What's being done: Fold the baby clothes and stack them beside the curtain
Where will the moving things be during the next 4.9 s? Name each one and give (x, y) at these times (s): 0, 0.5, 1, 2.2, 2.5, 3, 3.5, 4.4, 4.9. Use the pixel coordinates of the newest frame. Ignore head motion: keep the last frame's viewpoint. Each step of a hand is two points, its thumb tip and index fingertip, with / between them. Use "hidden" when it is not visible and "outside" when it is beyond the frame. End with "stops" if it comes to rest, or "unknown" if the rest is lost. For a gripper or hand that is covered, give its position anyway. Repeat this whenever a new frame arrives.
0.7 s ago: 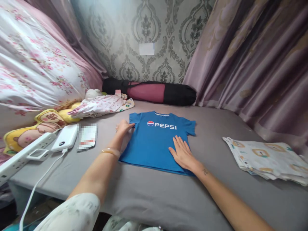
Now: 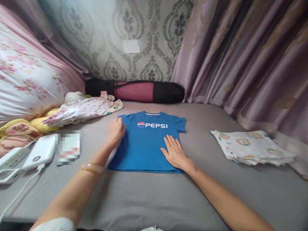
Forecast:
left hand: (126, 125)/(124, 122) (140, 145)/(136, 135) (139, 148)/(136, 137) (134, 151)/(133, 140) (136, 150)/(134, 140) (165, 122)/(168, 121) (169, 120)/(169, 118) (183, 122)/(183, 122) (170, 113)/(170, 113)
right hand: (161, 149)/(165, 138) (165, 151)/(169, 140) (180, 160)/(182, 148) (169, 160)/(167, 148) (176, 169)/(172, 157) (182, 150)/(182, 150) (184, 154)/(185, 155) (184, 160)/(185, 160) (182, 156)/(180, 156)

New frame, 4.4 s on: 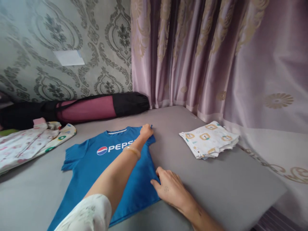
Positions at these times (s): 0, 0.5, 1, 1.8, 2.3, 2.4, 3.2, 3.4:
blue Pepsi T-shirt: (114, 168) (115, 168) (112, 169) (112, 167) (107, 169) stops
left hand: (151, 131)/(152, 131) (135, 126)/(135, 125) (127, 132)/(123, 131) (125, 142)/(121, 131) (138, 196)/(139, 181) (137, 196)/(139, 180) (136, 195)/(144, 189) (135, 189)/(140, 185)
right hand: (154, 180)/(156, 179) (151, 178)/(149, 178) (140, 201)/(132, 204) (137, 186)/(131, 190) (130, 162)/(133, 150) (129, 157)/(133, 146) (128, 132)/(131, 127) (123, 135)/(128, 129)

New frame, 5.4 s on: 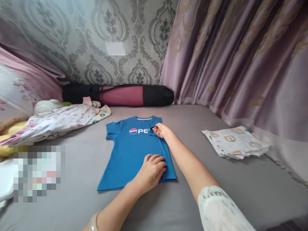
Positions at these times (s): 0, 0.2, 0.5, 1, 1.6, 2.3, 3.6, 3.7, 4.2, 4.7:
left hand: (164, 168)/(167, 168) (165, 167)/(168, 165) (165, 168)/(167, 166) (166, 169)/(168, 169) (142, 149)/(143, 150) (132, 148)/(132, 149) (118, 153)/(113, 163) (118, 153)/(113, 163) (117, 154)/(112, 164) (119, 157)/(118, 162)
right hand: (155, 124)/(154, 125) (164, 116)/(160, 117) (150, 122)/(153, 118) (151, 121)/(153, 117) (154, 135)/(158, 128) (150, 152)/(152, 147) (128, 122)/(127, 123) (121, 123)/(120, 126) (108, 131)/(109, 126) (128, 119)/(126, 121)

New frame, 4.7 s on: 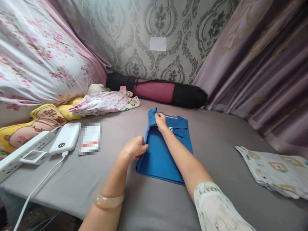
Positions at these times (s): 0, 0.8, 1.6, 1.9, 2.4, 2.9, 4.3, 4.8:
left hand: (147, 147)/(145, 151) (151, 154)/(152, 153) (153, 146)/(154, 146) (153, 159)/(158, 145) (156, 158)/(156, 143) (138, 130)/(140, 127) (143, 133)/(144, 132) (152, 155)/(154, 155)

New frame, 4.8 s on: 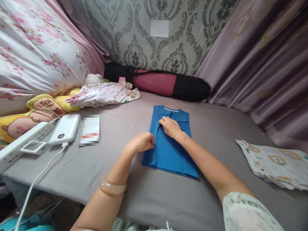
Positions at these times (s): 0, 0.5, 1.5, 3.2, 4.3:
left hand: (152, 147)/(153, 147) (156, 149)/(155, 143) (157, 145)/(158, 135) (159, 120)/(160, 108) (158, 113)/(159, 110)
right hand: (165, 124)/(159, 124) (157, 123)/(154, 119) (169, 112)/(169, 111) (166, 118)/(161, 110) (158, 119)/(161, 111)

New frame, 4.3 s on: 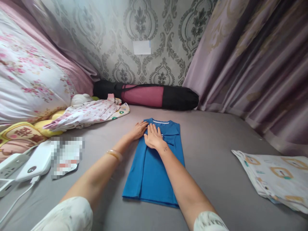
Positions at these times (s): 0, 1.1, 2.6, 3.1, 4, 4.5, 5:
left hand: (147, 128)/(149, 124) (156, 130)/(151, 124) (153, 179)/(148, 158) (142, 208)/(139, 185) (133, 182)/(142, 174) (137, 176)/(138, 177) (132, 189)/(142, 186)
right hand: (145, 135)/(149, 126) (163, 128)/(169, 124) (164, 172)/(170, 156) (171, 208)/(171, 184) (175, 203)/(170, 182) (184, 194)/(172, 173) (191, 197)/(171, 190)

